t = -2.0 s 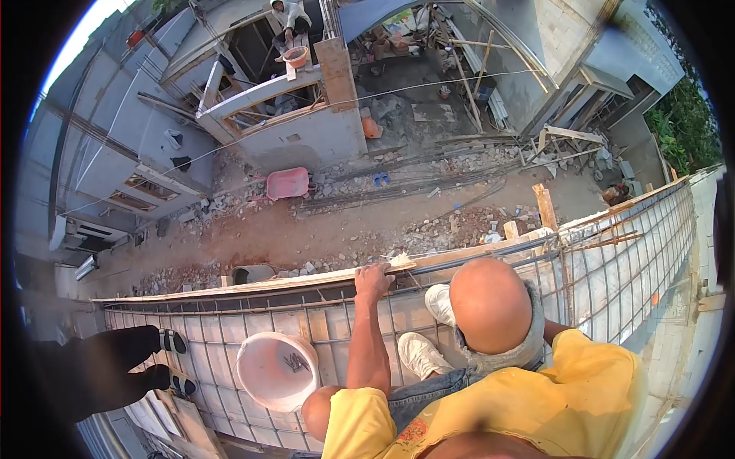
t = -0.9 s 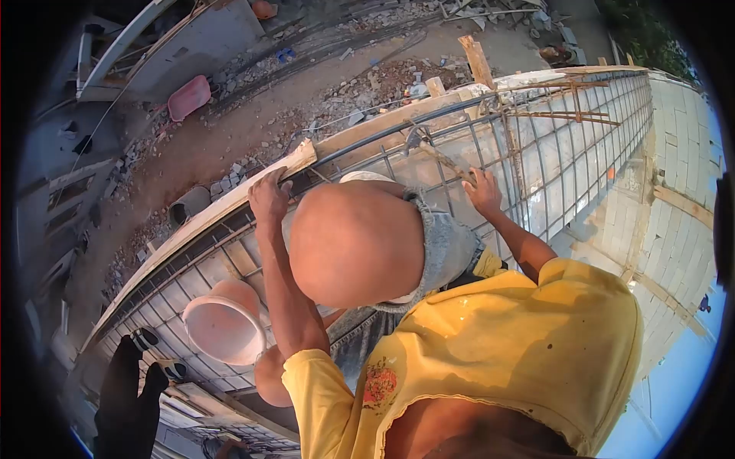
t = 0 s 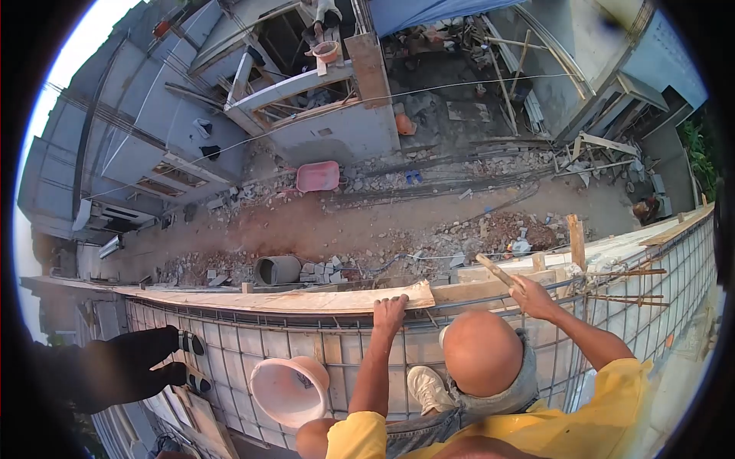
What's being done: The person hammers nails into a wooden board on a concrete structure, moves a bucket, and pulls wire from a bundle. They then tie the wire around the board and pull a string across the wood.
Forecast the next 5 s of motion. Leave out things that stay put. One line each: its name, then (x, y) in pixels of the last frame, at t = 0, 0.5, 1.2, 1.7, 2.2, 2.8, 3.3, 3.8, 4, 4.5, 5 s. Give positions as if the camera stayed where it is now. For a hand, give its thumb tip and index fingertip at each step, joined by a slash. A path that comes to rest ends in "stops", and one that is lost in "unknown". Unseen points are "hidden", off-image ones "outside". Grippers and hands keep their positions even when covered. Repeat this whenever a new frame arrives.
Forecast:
claw hammer with wooden handle: (494, 270) (456, 262) (417, 252) (426, 254) (412, 263) (393, 210) (405, 208) (413, 248) (425, 183) (445, 171) (439, 241)
right hand: (510, 291)/(512, 276) (475, 276)/(472, 261) (439, 259)/(431, 248) (448, 264)/(441, 255) (431, 268)/(426, 259) (420, 224)/(413, 210) (426, 219)/(425, 215) (427, 247)/(424, 244) (419, 176)/(415, 180) (442, 165)/(443, 169) (451, 250)/(451, 245)

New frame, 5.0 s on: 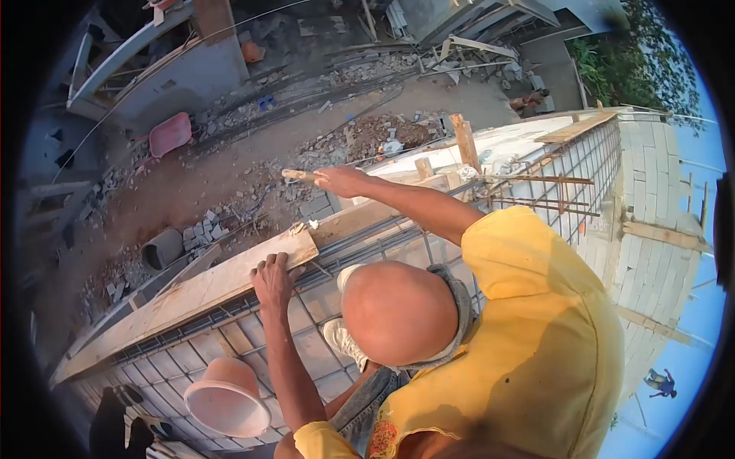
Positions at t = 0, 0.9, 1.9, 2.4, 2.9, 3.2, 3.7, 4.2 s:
claw hammer with wooden handle: (301, 176) (305, 208) (276, 193) (311, 183) (295, 200) (304, 224) (275, 190) (262, 168)
left hand: (300, 270)/(285, 260) (289, 270)/(294, 254) (293, 272)/(289, 253) (287, 260)/(278, 242) (274, 279)/(259, 266) (277, 280)/(264, 272) (269, 280)/(263, 268) (269, 282)/(264, 266)
right hand: (318, 183)/(318, 175) (331, 217)/(320, 205) (310, 207)/(296, 192) (323, 197)/(320, 182) (313, 209)/(307, 194) (322, 227)/(307, 212) (292, 197)/(286, 183) (279, 182)/(275, 168)

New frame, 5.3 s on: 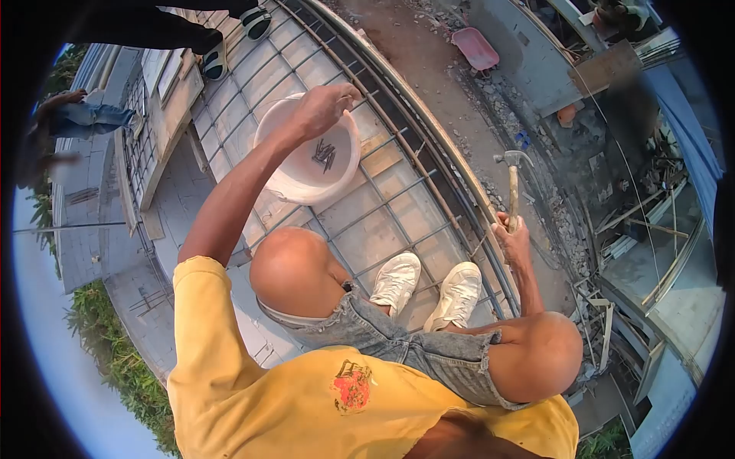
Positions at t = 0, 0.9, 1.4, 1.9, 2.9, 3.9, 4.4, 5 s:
claw hammer with wooden handle: (513, 189) (557, 291) (560, 278) (564, 258) (552, 227) (552, 381) (595, 399) (582, 396)
pink plastic bucket: (308, 151) (308, 151) (308, 151) (308, 151) (308, 151) (308, 151) (263, 102) (279, 109)
left hand: (351, 102)/(357, 99) (315, 150)/(312, 150) (323, 155)/(322, 151) (325, 153)/(322, 151) (207, 185)/(205, 173) (232, 113)/(229, 109) (198, 83)/(201, 81) (196, 117)/(194, 113)
right hand: (495, 225)/(501, 215) (529, 301)/(531, 301) (527, 339)/(527, 340) (541, 293)/(540, 288) (541, 272)/(548, 268) (529, 388)/(532, 393) (575, 428)/(584, 423) (567, 419)/(574, 421)

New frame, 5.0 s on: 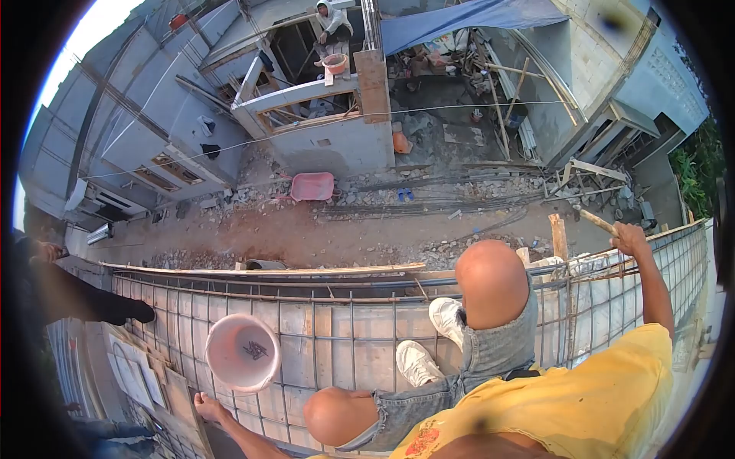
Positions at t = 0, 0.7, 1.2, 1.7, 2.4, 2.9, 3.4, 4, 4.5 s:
claw hammer with wooden handle: (597, 221) (594, 228) (594, 230) (592, 232) (593, 231) (593, 230) (592, 229) (593, 236) (537, 215)
pink plastic bucket: (242, 352) (257, 376) (257, 376) (249, 372) (223, 357) (241, 352) (285, 349) stops
left hand: (200, 393)/(196, 393) (184, 309)/(182, 302) (219, 401)/(202, 405) (222, 393)/(210, 393) (158, 349)/(161, 348) (199, 383)/(196, 379) (234, 417)/(229, 420) (267, 220)/(267, 210) (217, 289)/(217, 277)
right hand: (615, 240)/(620, 231) (614, 241)/(615, 225) (610, 241)/(614, 230) (610, 244)/(614, 233) (619, 232)/(622, 225) (609, 241)/(616, 233) (610, 239)/(615, 230) (612, 248)/(614, 235) (546, 241)/(551, 234)

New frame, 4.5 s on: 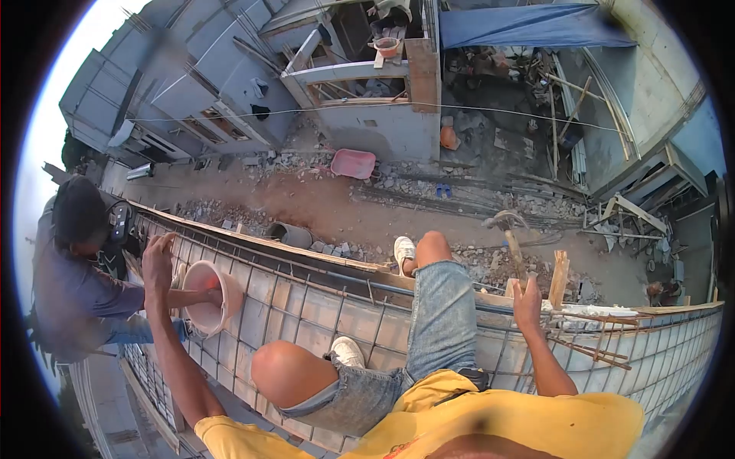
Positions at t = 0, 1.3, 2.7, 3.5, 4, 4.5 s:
claw hammer with wooden handle: (514, 250) (520, 271) (518, 252) (374, 252) (379, 260) (375, 258)
left hand: (165, 244)/(169, 235) (212, 211)/(211, 201) (257, 205)/(256, 203) (324, 245)/(322, 246) (360, 254)/(361, 254) (360, 258)/(360, 257)
right hand: (515, 284)/(526, 276) (511, 294)/(524, 290) (507, 275)/(516, 278) (382, 257)/(382, 251) (387, 269)/(388, 258) (383, 268)/(386, 260)

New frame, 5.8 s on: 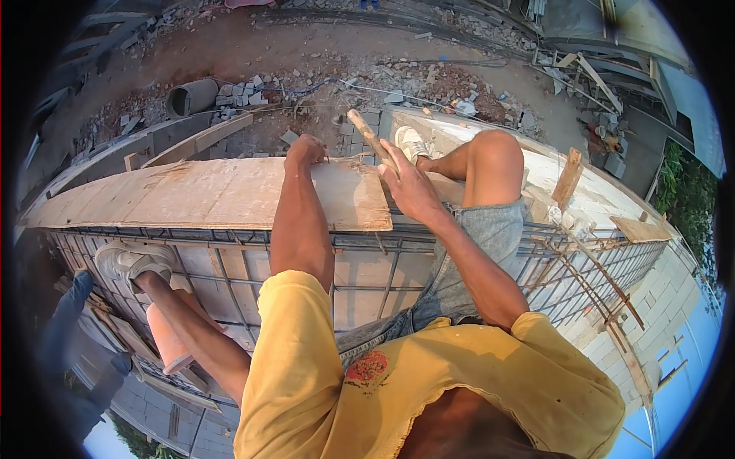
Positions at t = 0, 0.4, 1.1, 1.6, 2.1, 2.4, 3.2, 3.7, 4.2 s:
claw hammer with wooden handle: (370, 138) (364, 139) (360, 161) (351, 138) (372, 90) (372, 123) (353, 152) (363, 137) (372, 87)
left hand: (322, 156)/(323, 153) (326, 154)/(324, 152) (324, 152)/(320, 150) (324, 159)/(315, 157) (325, 156)/(321, 159) (321, 157)/(317, 157) (309, 163)/(306, 161) (308, 184)/(305, 180) (311, 174)/(307, 171)
right hand: (383, 169)/(386, 145) (380, 170)/(381, 145) (382, 175)/(379, 150) (370, 169)/(368, 140) (376, 142)/(379, 113) (391, 152)/(391, 124) (370, 159)/(366, 133) (381, 154)/(376, 132) (390, 106)/(391, 82)

